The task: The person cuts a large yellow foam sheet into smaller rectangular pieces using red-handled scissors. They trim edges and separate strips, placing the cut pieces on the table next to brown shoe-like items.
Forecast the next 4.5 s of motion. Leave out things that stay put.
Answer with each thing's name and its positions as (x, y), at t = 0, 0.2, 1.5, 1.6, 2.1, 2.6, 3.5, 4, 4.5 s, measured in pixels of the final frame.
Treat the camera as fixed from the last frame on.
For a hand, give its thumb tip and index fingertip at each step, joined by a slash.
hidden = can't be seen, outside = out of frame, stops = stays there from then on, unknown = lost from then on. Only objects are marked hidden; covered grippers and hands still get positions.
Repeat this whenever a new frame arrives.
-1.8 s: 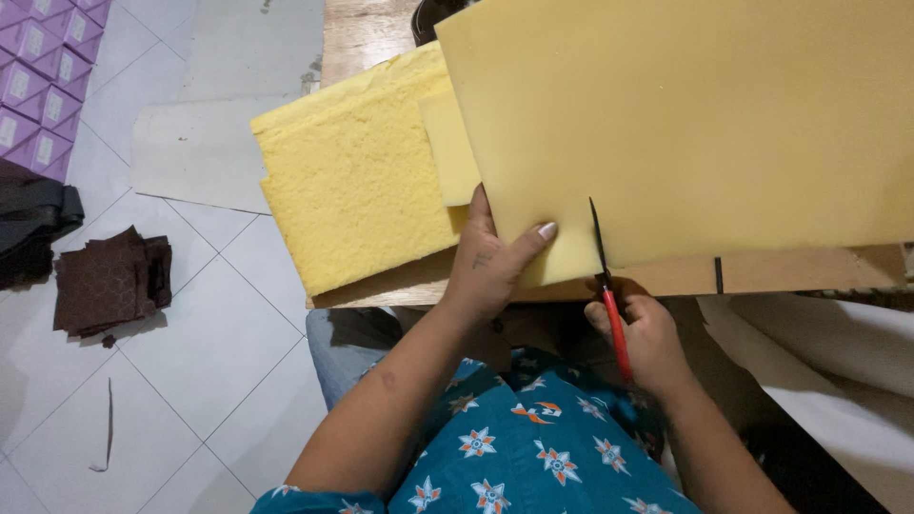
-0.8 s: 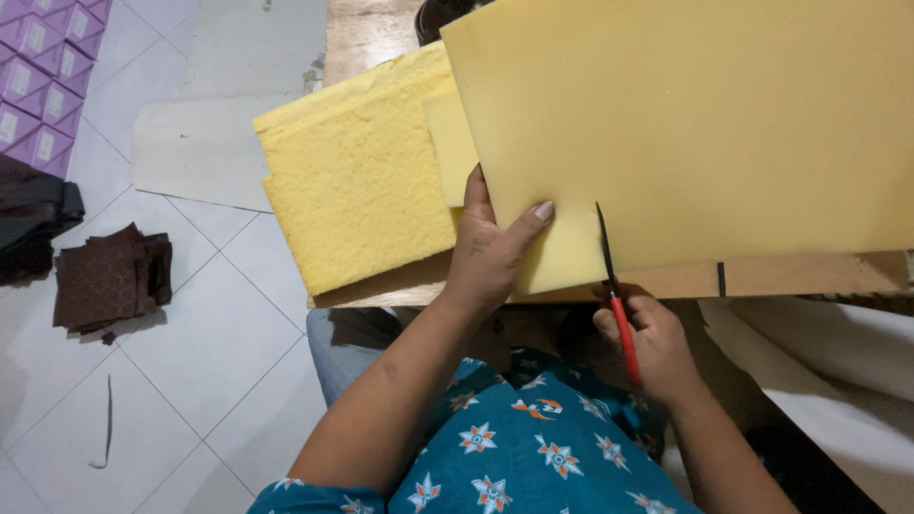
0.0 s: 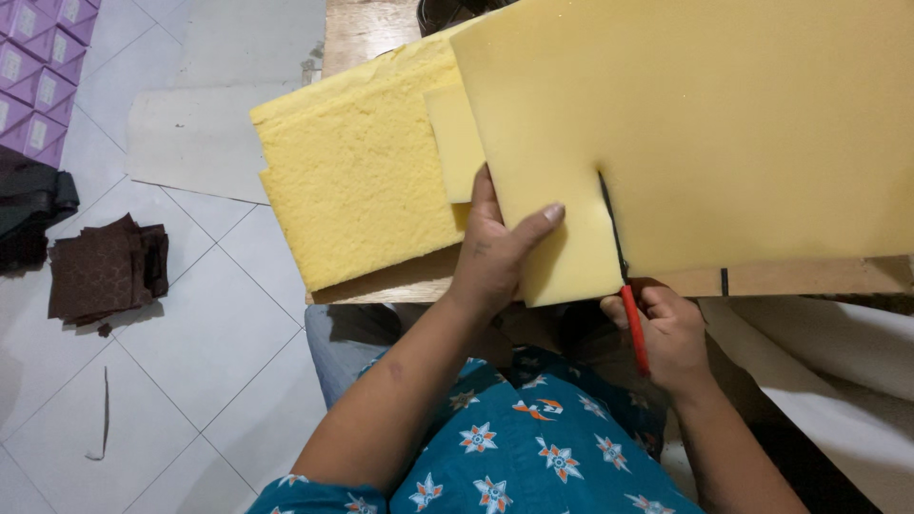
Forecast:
red-handled scissors: (626, 283) (625, 287) (638, 295) (644, 296) (634, 277) (633, 273) (639, 264) (613, 239) (589, 209)
large smooth yellow foam sheet: (693, 143) (699, 141) (703, 144) (697, 142) (713, 164) (713, 161) (711, 156) (701, 145) (679, 132)
left hand: (555, 208)/(522, 155) (555, 195)/(521, 145) (553, 199)/(524, 150) (553, 191)/(522, 137) (571, 220)/(547, 180) (577, 220)/(552, 176) (577, 184)/(552, 151) (551, 174)/(527, 143) (530, 159)/(503, 132)
right hand: (613, 305)/(615, 314) (608, 311)/(615, 316) (630, 320)/(624, 318) (636, 320)/(623, 318) (619, 290)/(622, 308) (614, 290)/(614, 299) (622, 286)/(622, 284) (596, 261)/(613, 275) (574, 232)/(572, 239)

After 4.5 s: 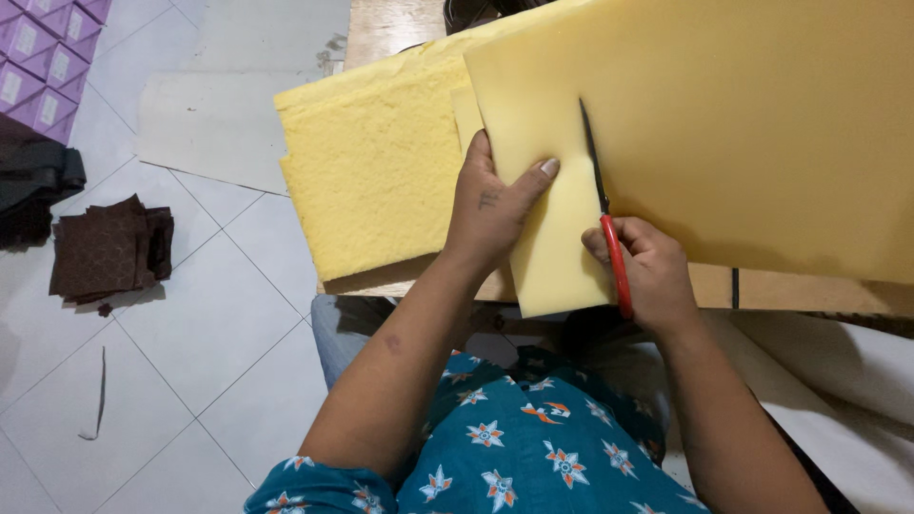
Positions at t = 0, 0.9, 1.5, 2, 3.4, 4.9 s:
red-handled scissors: (606, 214) (607, 202) (608, 212) (612, 183) (598, 179) (824, 217)
large smooth yellow foam sheet: (700, 143) (704, 147) (708, 151) (718, 154) (751, 155) hidden
smooth yellow foam strip: hidden hidden hidden hidden (541, 213) (513, 214)
left hand: (554, 161)/(527, 133) (556, 154)/(526, 118) (554, 156)/(524, 120) (563, 170)/(533, 135) (542, 184)/(515, 150) (495, 187)/(487, 157)
right hand: (590, 236)/(587, 244) (587, 222)/(589, 232) (593, 233)/(599, 240) (591, 203)/(597, 214) (583, 200)/(589, 213) (760, 207)/(782, 214)

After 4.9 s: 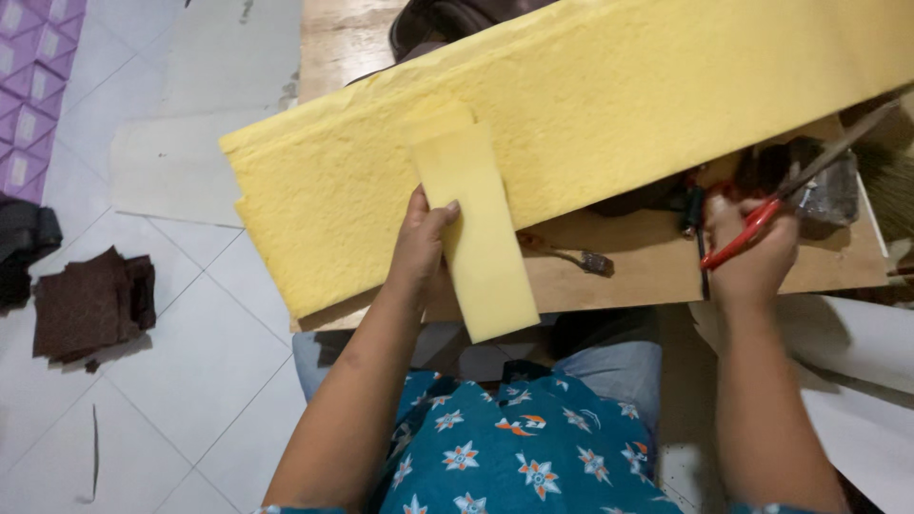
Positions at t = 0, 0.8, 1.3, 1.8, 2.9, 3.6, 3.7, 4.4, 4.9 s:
red-handled scissors: (778, 203) (872, 92) (847, 80) (806, 61) (680, 180) (629, 209) (731, 193) (846, 156) (749, 230)
smooth yellow foam strip: (477, 231) (474, 271) (466, 244) (299, 240) (264, 297) (541, 291) (595, 256) (774, 185) (662, 242)
long textured yellow foam sheet: (564, 121) (572, 119) (519, 102) (443, 78) (463, 139) (487, 130) (487, 130) (482, 129) (355, 143)
small yellow foam rectangle: (440, 117) (440, 117) (440, 117) (440, 117) (440, 117) (578, 149) (679, 121) (809, 74) (670, 85)
left hand: (455, 207)/(445, 177) (449, 243)/(465, 255) (435, 237)/(437, 221) (278, 245)/(263, 231) (235, 243)/(224, 224) (488, 242)/(495, 230) (468, 246)/(493, 262) (428, 236)/(440, 218) (170, 336)/(195, 295)
right hand: (717, 199)/(739, 204) (845, 40)/(890, 35) unknown

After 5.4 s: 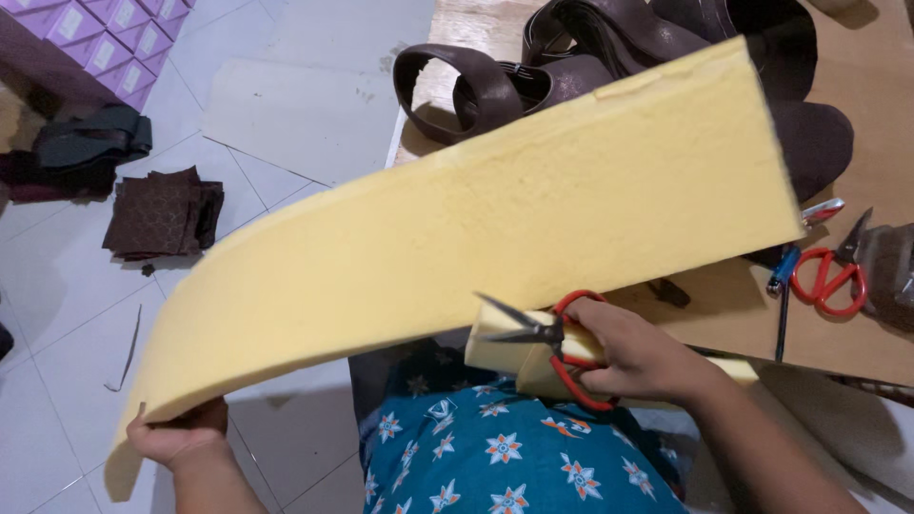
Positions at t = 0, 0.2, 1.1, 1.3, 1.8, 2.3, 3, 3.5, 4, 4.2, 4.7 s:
red-handled scissors: (557, 336) (592, 315) (864, 251) (729, 266) (601, 262) (767, 147) (552, 246) (550, 245) (568, 252) (568, 251) (605, 250)
smooth yellow foam strip: (636, 378) (624, 388) (780, 359) (685, 359) (607, 356) (680, 215) (695, 221) stops
long textured yellow foam sheet: (457, 236) (462, 240) (484, 241) (407, 241) (440, 237) (455, 222) (477, 227) stops
small yellow foam rectangle: (511, 343) (529, 317) (750, 222) (660, 227) (555, 246) (734, 99) (756, 110) stops
brown leather shoe upper: (478, 94) (478, 94) (478, 94) (478, 94) (478, 94) (478, 94) (478, 94) (436, 48) (593, 53) (594, 55) (576, 70)
left hand: (132, 398)/(148, 357) (154, 387)/(187, 343) (345, 341)/(357, 315) (248, 346)/(263, 307) (445, 306)/(454, 294) (470, 295)/(479, 299) (449, 164)/(443, 158) (442, 55)/(439, 24) (561, 107)/(591, 55) (541, 130)/(559, 73) (492, 306)/(519, 327)
right hand: (583, 377)/(567, 322) (595, 362)/(595, 305) (813, 293)/(806, 258) (688, 303)/(693, 260) (584, 299)/(595, 259) (746, 170)/(781, 159) (532, 270)/(566, 248) (530, 268)/(564, 251) (549, 262)/(578, 253) (551, 264)/(578, 251) (573, 268)/(593, 261)

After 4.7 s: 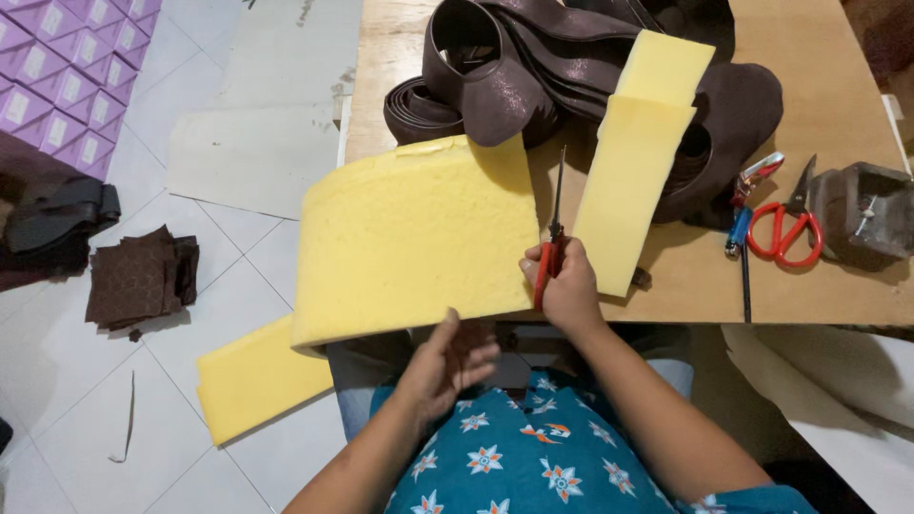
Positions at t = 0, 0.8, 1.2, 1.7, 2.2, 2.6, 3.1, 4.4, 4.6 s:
red-handled scissors: (553, 238) (654, 226) (714, 227) (558, 237) (566, 233) (571, 224) (564, 224) (561, 360) (553, 374)
smooth yellow foam strip: (628, 196) (628, 196) (672, 175) (492, 224) (498, 214) (501, 209) (499, 211) (489, 182) (487, 178)
long textured yellow foam sheet: (400, 243) (405, 263) (393, 256) (374, 268) (376, 264) (380, 263) (380, 264) (372, 257) (374, 254)
left hand: (454, 312)/(486, 327) (435, 341)/(442, 343) (452, 329)/(464, 321) (464, 314)/(475, 310) (464, 314)/(473, 308) (461, 313)/(475, 310) (461, 311)/(475, 307) (466, 290)/(474, 286) (466, 283)/(472, 279)
right hand: (524, 261)/(544, 251) (615, 240)/(659, 238) (647, 243)/(675, 230) (527, 265)/(554, 246) (534, 258)/(562, 246) (537, 251)/(562, 239) (533, 252)/(561, 238) (556, 394)/(556, 363) (550, 404)/(552, 375)

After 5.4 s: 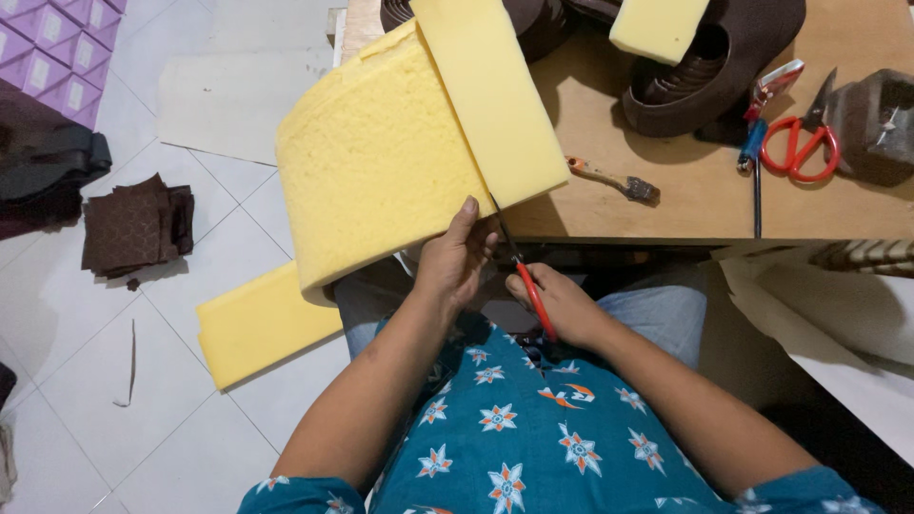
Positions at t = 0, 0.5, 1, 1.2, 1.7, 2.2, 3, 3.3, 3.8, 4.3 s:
red-handled scissors: (520, 266) (520, 266) (517, 258) (515, 256) (542, 288) (581, 176) (653, 174) (570, 285) (531, 263) (517, 246)
smooth yellow foam strip: (490, 93) (494, 95) (501, 103) (505, 106) (500, 108) (500, 104) (621, 62) stops
long textured yellow foam sheet: (378, 160) (381, 162) (385, 166) (388, 164) (385, 166) (384, 175) (407, 159) stops
right hand: (507, 283)/(521, 298) (509, 281)/(518, 296) (502, 270)/(517, 293) (505, 270)/(516, 289) (536, 315)/(554, 299) (551, 203)/(588, 181) (629, 201)/(642, 195) (563, 305)/(565, 308) (527, 277)/(534, 301) (508, 259)/(513, 281)

